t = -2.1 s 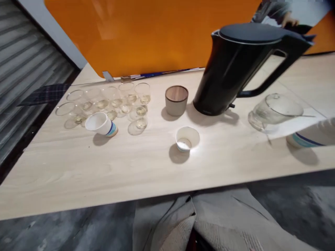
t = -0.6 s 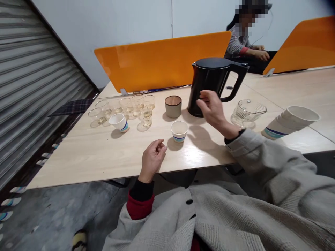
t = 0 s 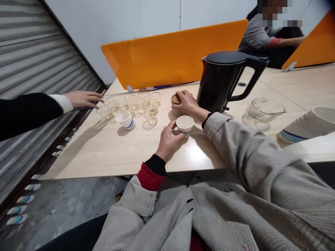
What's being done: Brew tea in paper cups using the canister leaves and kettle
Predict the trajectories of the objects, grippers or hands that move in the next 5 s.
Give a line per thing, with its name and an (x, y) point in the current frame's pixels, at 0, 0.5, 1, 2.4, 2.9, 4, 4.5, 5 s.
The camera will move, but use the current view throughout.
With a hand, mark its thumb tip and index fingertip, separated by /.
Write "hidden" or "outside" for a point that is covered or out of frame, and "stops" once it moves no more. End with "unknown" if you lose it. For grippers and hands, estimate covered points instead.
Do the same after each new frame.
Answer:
grey ceramic tea canister: (177, 105) (178, 105) (197, 101) (183, 148) (185, 147) (187, 148) stops
round wooden lid: (176, 99) (177, 97) (203, 90) (187, 137) (219, 139) (221, 141) stops
long golden spoon: (268, 115) (268, 115) (268, 115) (268, 115) (268, 115) (283, 109) (200, 150) (198, 150)
left hand: (186, 133)/(183, 121) (190, 131)/(183, 118) (187, 132)/(175, 116) (195, 159)/(180, 136) (194, 158)/(179, 135) (195, 159)/(180, 135) stops
right hand: (173, 107)/(175, 94) (174, 104)/(177, 93) (192, 104)/(196, 77) (181, 143)/(182, 127) (213, 144)/(217, 129) (311, 120)/(299, 117) (214, 147)/(204, 153) (213, 149)/(203, 156)

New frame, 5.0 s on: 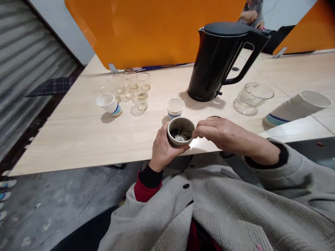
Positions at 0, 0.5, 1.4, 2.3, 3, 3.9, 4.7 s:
grey ceramic tea canister: (181, 134) (182, 134) (181, 134) (180, 133) (181, 133) (175, 133) (175, 80)
round wooden lid: (214, 119) (214, 119) (214, 119) (214, 119) (215, 127) (176, 131) (175, 66)
long golden spoon: (192, 135) (195, 122) (191, 98) hidden (261, 98) stops
right hand: (206, 133)/(196, 140) (206, 106)/(206, 111) (210, 91)/(203, 96) unknown

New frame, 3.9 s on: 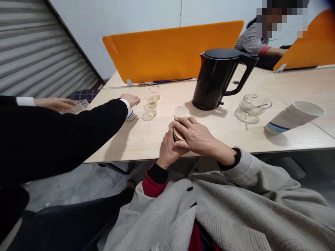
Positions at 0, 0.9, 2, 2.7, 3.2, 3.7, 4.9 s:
grey ceramic tea canister: (180, 137) (181, 91) (177, 99) stops
round wooden lid: (180, 130) (182, 80) (177, 92) stops
black electric kettle: (214, 79) (214, 79) (214, 79) (214, 79) (219, 87) (225, 95) (229, 123)
left hand: (190, 147)/(177, 125) (192, 147)/(180, 126) (187, 141)/(180, 127) (185, 139)/(174, 123) (178, 135)/(172, 125) (177, 136)/(175, 129) (226, 137)/(215, 126)
right hand: (172, 143)/(171, 126) (172, 89)/(176, 78) unknown

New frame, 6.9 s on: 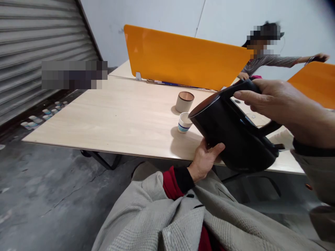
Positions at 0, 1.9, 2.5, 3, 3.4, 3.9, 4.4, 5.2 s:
black electric kettle: (234, 131) hidden (222, 93) stops
left hand: (226, 142)/(219, 136) (174, 135)/(171, 129) (175, 130)/(171, 118) unknown

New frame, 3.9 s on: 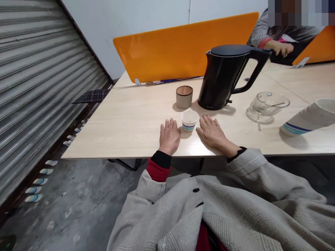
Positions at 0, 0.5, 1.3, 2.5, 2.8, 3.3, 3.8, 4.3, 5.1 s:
right hand: (198, 128)/(200, 118) (196, 128)/(200, 118) (197, 128)/(200, 118) (197, 128)/(199, 119) (196, 128)/(199, 118) (196, 128)/(199, 118) (196, 128)/(199, 118) (194, 130)/(193, 120) (193, 131)/(196, 120)

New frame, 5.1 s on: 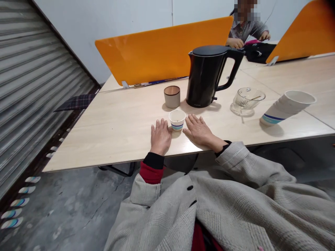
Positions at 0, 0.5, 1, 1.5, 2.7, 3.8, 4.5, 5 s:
long golden spoon: (251, 100) (251, 100) (251, 100) (251, 100) (251, 100) (249, 100) (210, 99) (181, 113)

